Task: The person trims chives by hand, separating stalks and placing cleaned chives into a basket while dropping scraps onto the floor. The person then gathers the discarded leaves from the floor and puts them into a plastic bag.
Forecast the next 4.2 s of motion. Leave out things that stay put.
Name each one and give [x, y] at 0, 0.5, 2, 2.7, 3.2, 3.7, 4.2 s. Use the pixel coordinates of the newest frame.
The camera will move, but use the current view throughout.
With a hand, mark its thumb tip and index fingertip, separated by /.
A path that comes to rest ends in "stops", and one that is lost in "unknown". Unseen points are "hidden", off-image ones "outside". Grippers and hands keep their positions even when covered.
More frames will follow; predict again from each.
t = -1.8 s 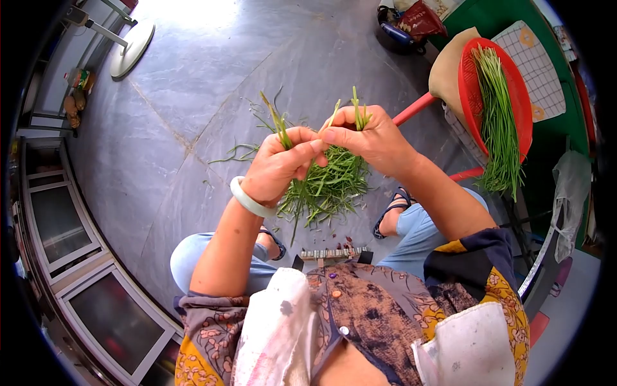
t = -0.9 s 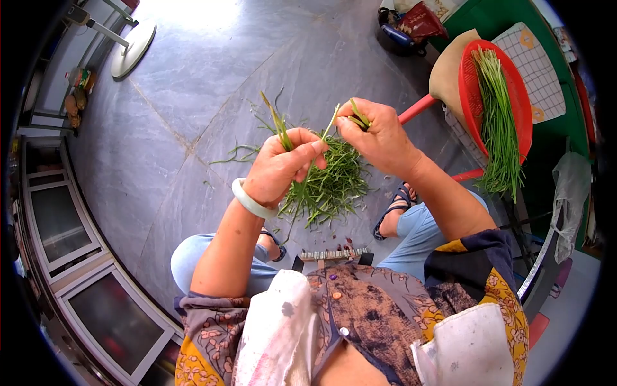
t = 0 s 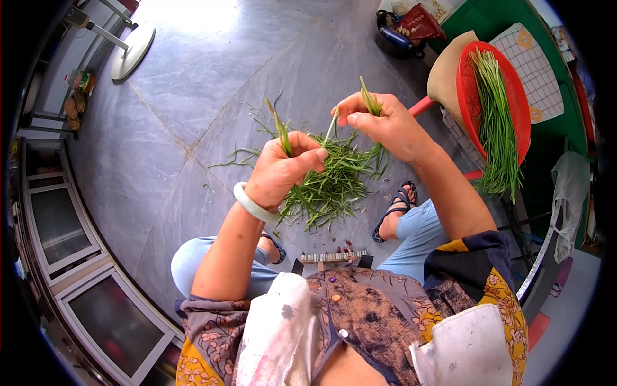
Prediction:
bunch of trimmed chives: [373, 106] [366, 112] [368, 111] [374, 107] [365, 119] [413, 90] [439, 83]
green chive stalk: [322, 148] [320, 147] [299, 142] [302, 143] [332, 137] hidden hidden
green chive stalk with wilted sheath: [285, 144] [285, 143] [267, 136] [270, 136] [290, 144] [288, 151] [286, 146]
left hand: [321, 153]/[319, 153] [322, 150]/[317, 151] [304, 137]/[301, 138] [307, 139]/[305, 139] [324, 148]/[331, 151] [318, 156]/[326, 160] [312, 153]/[318, 148]
right hand: [348, 119]/[340, 117] [340, 122]/[344, 128] [348, 120]/[345, 115] [345, 113]/[345, 117] [358, 79]/[346, 103] [459, 44]/[448, 51] [488, 44]/[474, 45]

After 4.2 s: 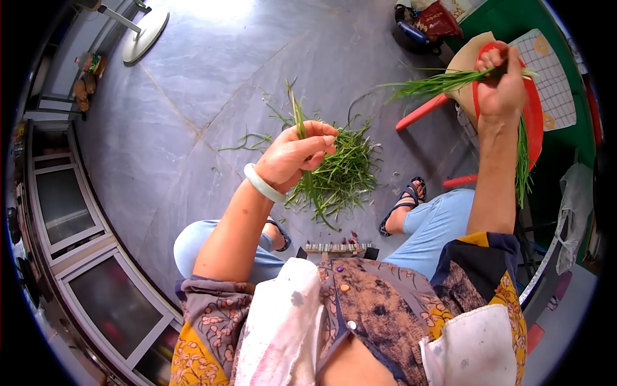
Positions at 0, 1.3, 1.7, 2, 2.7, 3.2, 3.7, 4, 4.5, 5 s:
bunch of trimmed chives: [458, 79] [401, 113] [402, 104] [383, 101] [375, 116] [389, 113] [377, 115] [367, 116] [377, 116] [371, 117]
green chive stalk: hidden [319, 116] [308, 120] [318, 119] [332, 133] [359, 115] [343, 123] [335, 128] [336, 128] hidden
green chive stalk with wilted sheath: [301, 129] [314, 152] [308, 149] [317, 151] [324, 150] [287, 139] [308, 121] [314, 124] [315, 127] [316, 137]
left hand: [327, 138]/[334, 134] [322, 129]/[341, 139] [313, 127]/[337, 134] [325, 137]/[345, 134] [321, 125]/[339, 133] [286, 109]/[298, 115] [332, 122]/[336, 118] [339, 130]/[338, 127] [336, 131]/[336, 131] [323, 119]/[341, 123]
right hand: [507, 45]/[494, 44] [396, 68]/[393, 74] [375, 84]/[377, 92] [350, 107]/[357, 117] [347, 103]/[349, 111] [371, 87]/[374, 99] [351, 104]/[354, 115] [338, 118]/[341, 123] [357, 95]/[357, 108] [363, 89]/[357, 105]

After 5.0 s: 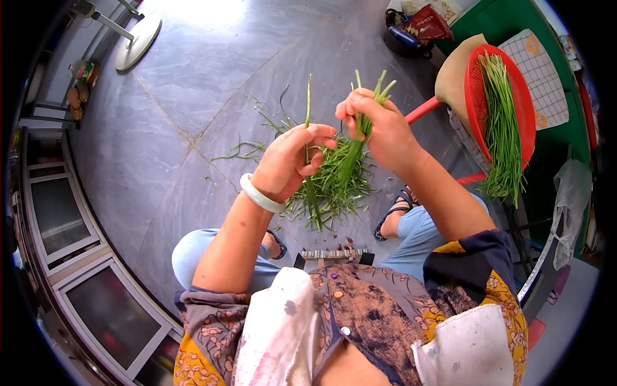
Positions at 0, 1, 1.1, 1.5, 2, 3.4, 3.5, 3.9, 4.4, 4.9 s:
bunch of trimmed chives: [362, 125] [362, 129] [363, 127] [363, 127] [372, 116] [362, 127] [361, 127] [362, 128] [364, 122] [364, 122]
green chive stalk with wilted sheath: [308, 147] [322, 156] [323, 156] [325, 157] [326, 154] [322, 159] [321, 159] [319, 154] [311, 154] [312, 153]
left hand: [314, 129]/[332, 133] [306, 121]/[337, 138] [310, 125]/[338, 141] [318, 135]/[337, 140] [329, 143]/[336, 147] [328, 140]/[338, 141] [328, 140]/[338, 141] [326, 136]/[335, 135] [318, 129]/[330, 131] [318, 135]/[330, 131]
right hand: [353, 98]/[348, 114] [341, 112]/[338, 118] [341, 112]/[337, 118] [339, 117]/[332, 123] [349, 101]/[344, 105] [337, 118]/[333, 125] [336, 118]/[331, 124] [338, 116]/[334, 123] [335, 120]/[331, 130] [336, 120]/[332, 129]

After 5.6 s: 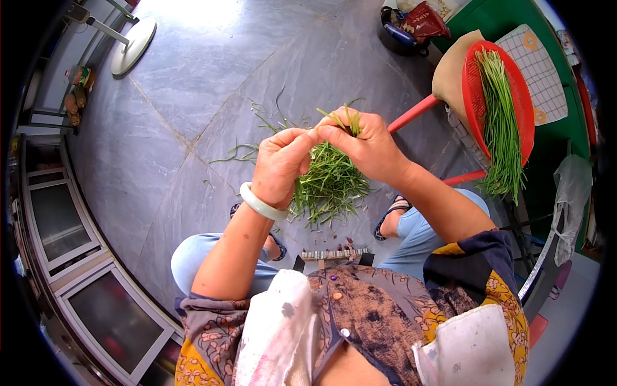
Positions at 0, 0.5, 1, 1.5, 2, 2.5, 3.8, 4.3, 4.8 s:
bunch of trimmed chives: [354, 127] [363, 117] [354, 120] [356, 123] [354, 124] [356, 124] [363, 122] [357, 127] [357, 125]
green chive stalk with wilted sheath: [304, 154] [311, 161] [314, 161] [309, 162] [311, 160] [308, 160] [316, 160] stops
left hand: [312, 132]/[320, 138] [316, 143]/[325, 142] [323, 147]/[327, 145] [320, 143]/[322, 140] stops
right hand: [327, 129]/[324, 136] [337, 114]/[332, 123] [333, 123]/[334, 129] [330, 129]/[330, 134] [330, 132]/[328, 139] [329, 129]/[330, 136] [338, 117]/[335, 128] [333, 123]/[333, 130] [332, 130]/[333, 140]

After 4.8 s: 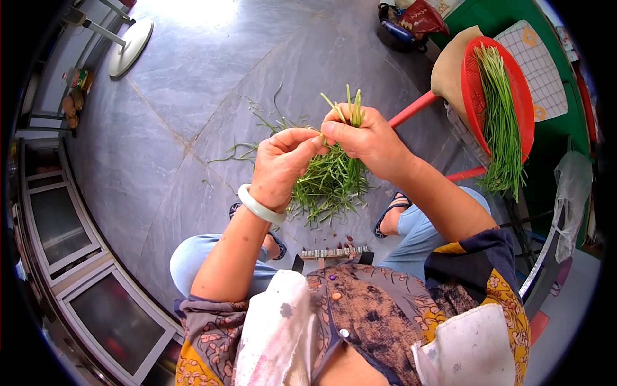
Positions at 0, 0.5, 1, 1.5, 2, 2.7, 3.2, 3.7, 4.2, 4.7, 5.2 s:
right hand: [329, 128]/[330, 139] [327, 128]/[330, 140] [333, 117]/[327, 120] [330, 123]/[330, 131] [332, 122]/[337, 131] [335, 122]/[340, 128] [322, 129]/[328, 140] [327, 135]/[329, 139] [333, 130]/[334, 137] [330, 130]/[333, 132] [332, 124]/[329, 132]

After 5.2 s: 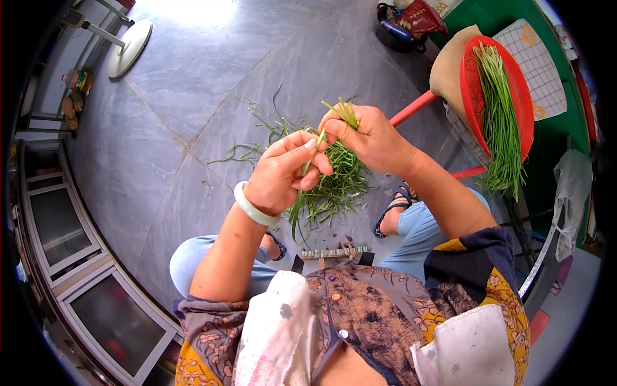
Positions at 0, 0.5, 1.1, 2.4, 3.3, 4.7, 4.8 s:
left hand: [312, 140]/[323, 145] [309, 137]/[319, 143] [321, 146]/[324, 151] [326, 150]/[322, 155] [320, 144]/[323, 149] [311, 141]/[325, 140] [314, 142]/[328, 141]
right hand: [329, 125]/[327, 133] [325, 131]/[328, 135] [332, 124]/[331, 128] [339, 123]/[337, 126] [343, 121]/[345, 126] [334, 122]/[336, 135] [332, 123]/[333, 135]

